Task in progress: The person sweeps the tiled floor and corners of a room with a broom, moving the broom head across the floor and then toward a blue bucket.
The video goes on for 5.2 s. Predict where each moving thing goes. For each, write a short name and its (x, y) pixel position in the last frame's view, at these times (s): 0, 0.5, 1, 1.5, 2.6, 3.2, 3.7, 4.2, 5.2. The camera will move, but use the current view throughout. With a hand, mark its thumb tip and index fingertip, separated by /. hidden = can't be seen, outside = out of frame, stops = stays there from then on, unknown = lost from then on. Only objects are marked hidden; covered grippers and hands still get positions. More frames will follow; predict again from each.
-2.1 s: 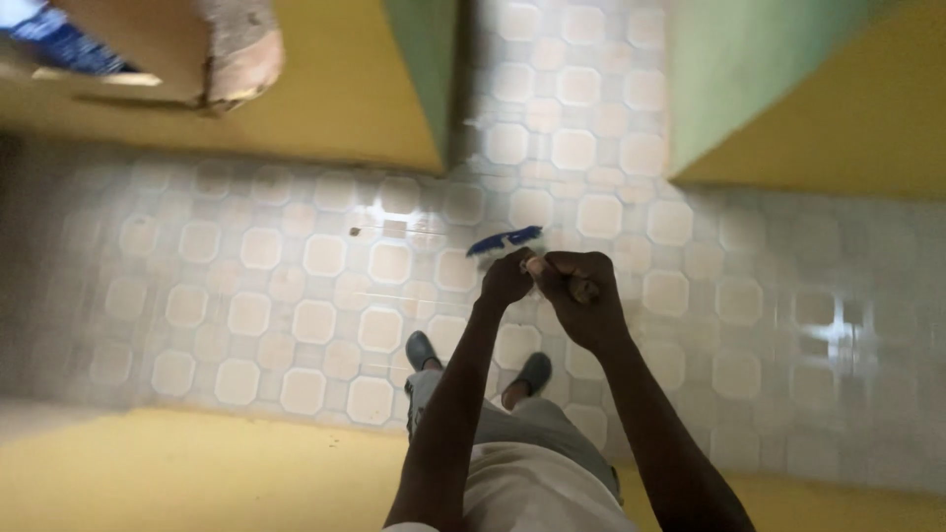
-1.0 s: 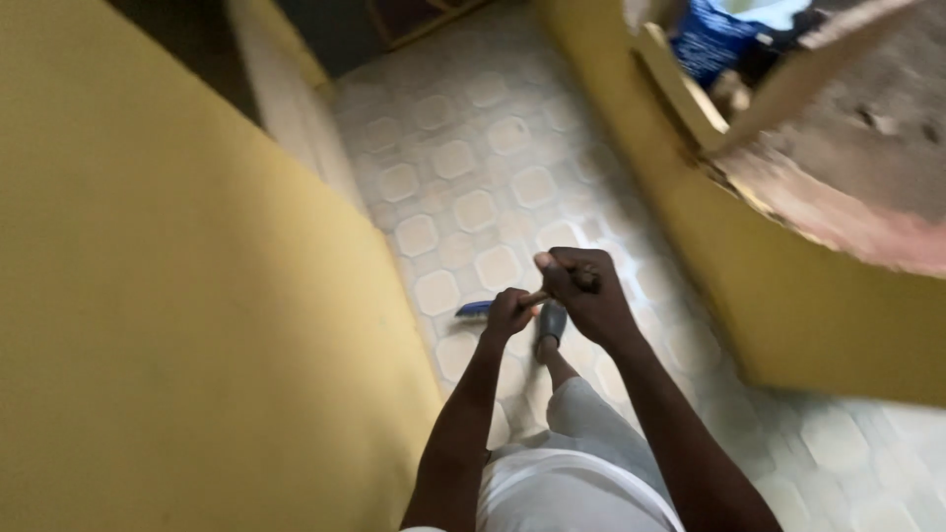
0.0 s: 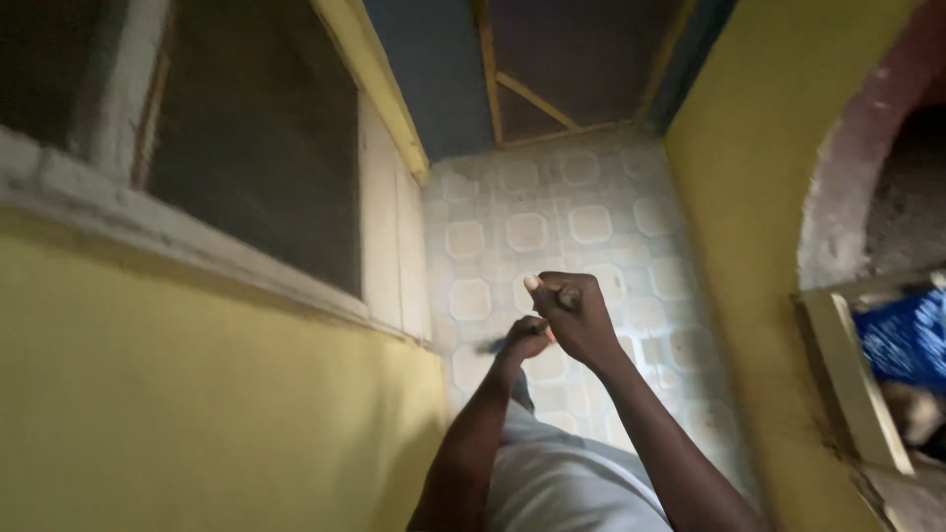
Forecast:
blue broom with wooden handle: (495, 346) (462, 122) (452, 78) (433, 55) (414, 68) (413, 58) (411, 49) (403, 83) (402, 61)
left hand: (554, 332)/(552, 332) (491, 178)/(488, 174) (487, 152)/(480, 140) (468, 134)/(464, 126) (430, 160)/(431, 162) (441, 147)/(443, 133) (446, 133)/(447, 126) (453, 148)/(452, 147) (453, 150)/(455, 145)
right hand: (530, 283)/(551, 315) (473, 145)/(478, 155) (473, 107)/(476, 106) (441, 83)/(445, 83) (379, 105)/(391, 105) (408, 91)/(409, 83) (420, 86)/(420, 81) (414, 90)/(406, 80) (414, 95)/(411, 86)

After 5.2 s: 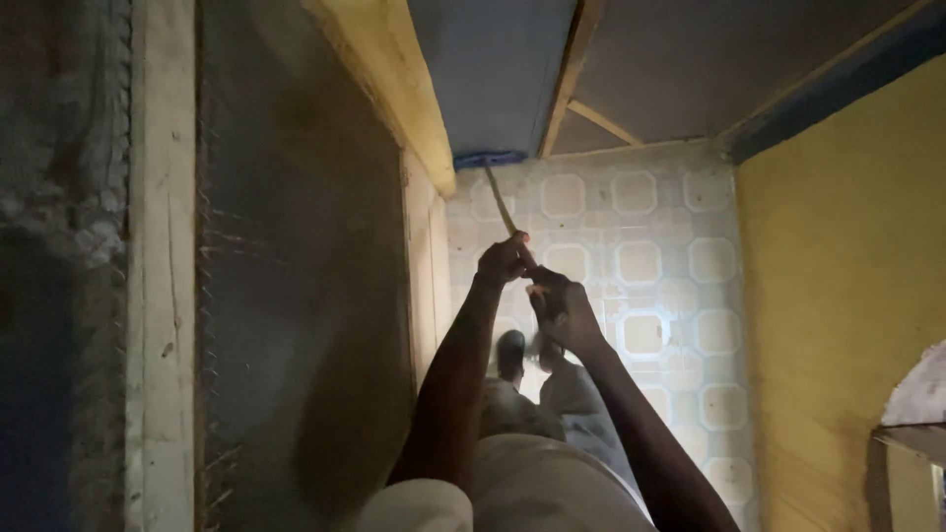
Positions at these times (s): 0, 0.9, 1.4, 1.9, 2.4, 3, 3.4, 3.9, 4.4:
blue broom with wooden handle: (486, 161) (482, 225) (486, 209) (516, 329) (509, 299) (512, 368) (505, 409) (532, 462) (484, 442)
left hand: (529, 254)/(530, 242) (539, 301)/(533, 296) (544, 282)/(538, 276) (604, 357)/(593, 359) (578, 321)/(572, 319) (593, 358)/(584, 354) (568, 390)/(560, 384) (606, 426)/(590, 423) (558, 414)/(536, 398)
right hand: (530, 293)/(525, 276) (546, 366)/(531, 342) (570, 353)/(552, 336) (667, 421)/(647, 418) (667, 424)/(653, 421) (672, 466)/(652, 469) outside (661, 525)/outside outside

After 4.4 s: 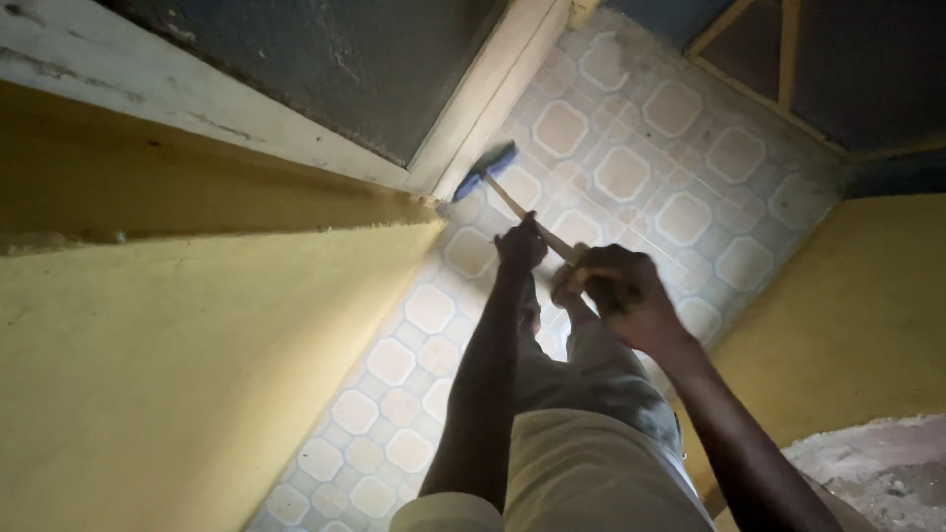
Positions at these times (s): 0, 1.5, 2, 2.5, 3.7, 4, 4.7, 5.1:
blue broom with wooden handle: (485, 173) (685, 54) (684, 121) (818, 25) (848, 64) (858, 33) (744, 75) (836, 14)
left hand: (543, 238)/(534, 214) (698, 160)/(694, 153) (695, 209)/(686, 199) (788, 158)/(785, 113) (734, 184)/(746, 168) (753, 148)/(753, 146) (658, 156)/(661, 152) (726, 115)/(731, 102)
right hand: (586, 285)/(577, 273) (745, 179)/(736, 179) (767, 215)/(785, 210) (920, 134)/(885, 160) (849, 168)/(819, 188) (851, 142)/(823, 166) (705, 133)/(715, 128) (799, 115)/(792, 133)

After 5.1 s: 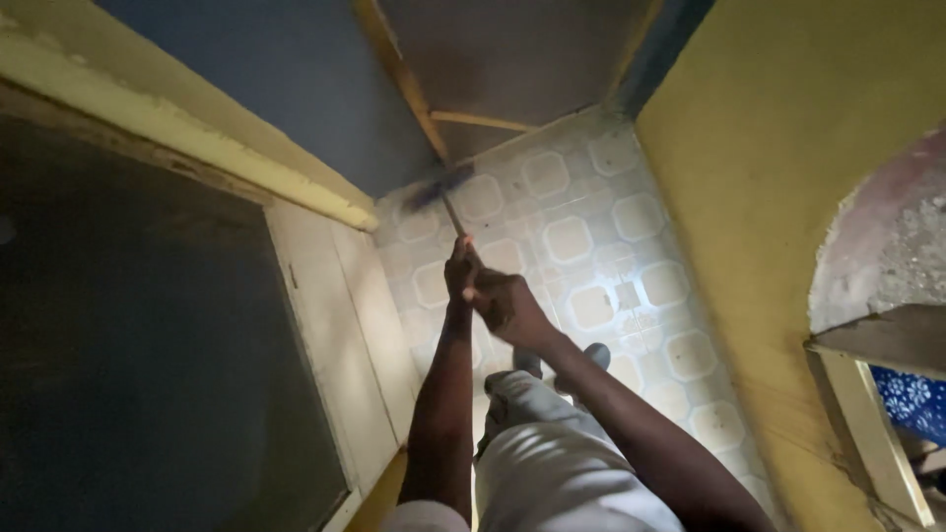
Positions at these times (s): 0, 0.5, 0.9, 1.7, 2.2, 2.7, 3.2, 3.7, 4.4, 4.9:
blue broom with wooden handle: (442, 189) (474, 219) (553, 151) (630, 131) (626, 87) (645, 133) (706, 132) (751, 129) (710, 121) (693, 96)
left hand: (475, 247)/(470, 235) (529, 272)/(527, 271) (570, 250)/(567, 244) (604, 226)/(607, 226) (633, 239)/(628, 202) (696, 248)/(681, 197) (761, 239)/(740, 207) (770, 223)/(762, 204) (748, 210)/(737, 199) (704, 185)/(699, 200)
right hand: (471, 295)/(481, 301) (543, 310)/(550, 310) (552, 285)/(559, 298) (603, 254)/(601, 243) (651, 265)/(636, 238) (733, 252)/(720, 239) (824, 241)/(814, 234) (889, 242)/(870, 225) (848, 224)/(829, 215) (741, 217)/(728, 202)

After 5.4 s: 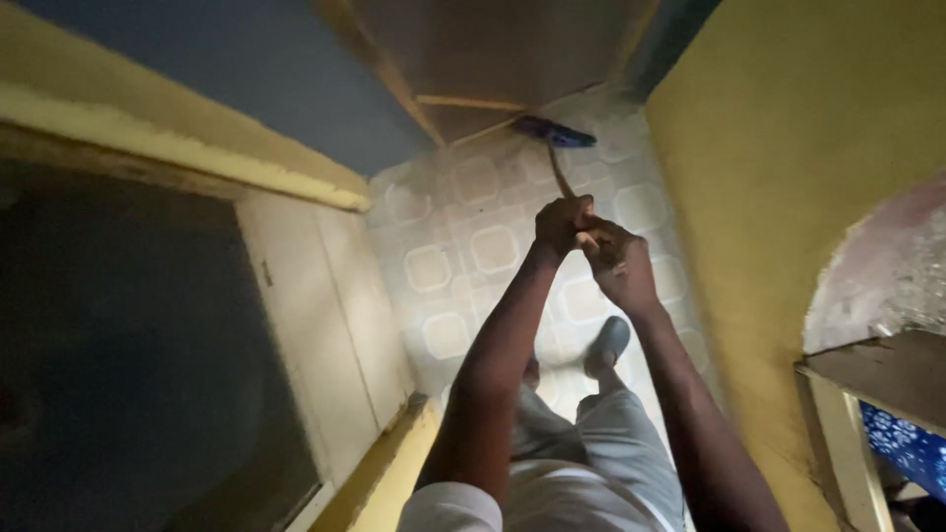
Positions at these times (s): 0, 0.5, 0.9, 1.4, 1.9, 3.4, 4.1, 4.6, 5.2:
blue broom with wooden handle: (551, 134) (410, 197) (437, 262) (412, 227) (416, 239) (386, 286) (367, 356) (538, 334) (620, 285)
left hand: (602, 227)/(585, 221) (480, 265)/(469, 265) (492, 288)/(487, 285) (477, 278)/(461, 249) (479, 260)/(464, 247) (468, 315)/(458, 311) (451, 348)/(446, 346) (588, 334)/(584, 327) (682, 330)/(670, 320)
right hand: (580, 241)/(583, 231) (456, 306)/(449, 295) (457, 360)/(448, 340) (460, 294)/(477, 283) (461, 319)/(460, 319) (438, 365)/(440, 349) (412, 429)/(411, 409) (583, 401)/(594, 399) (704, 366)/(713, 358)

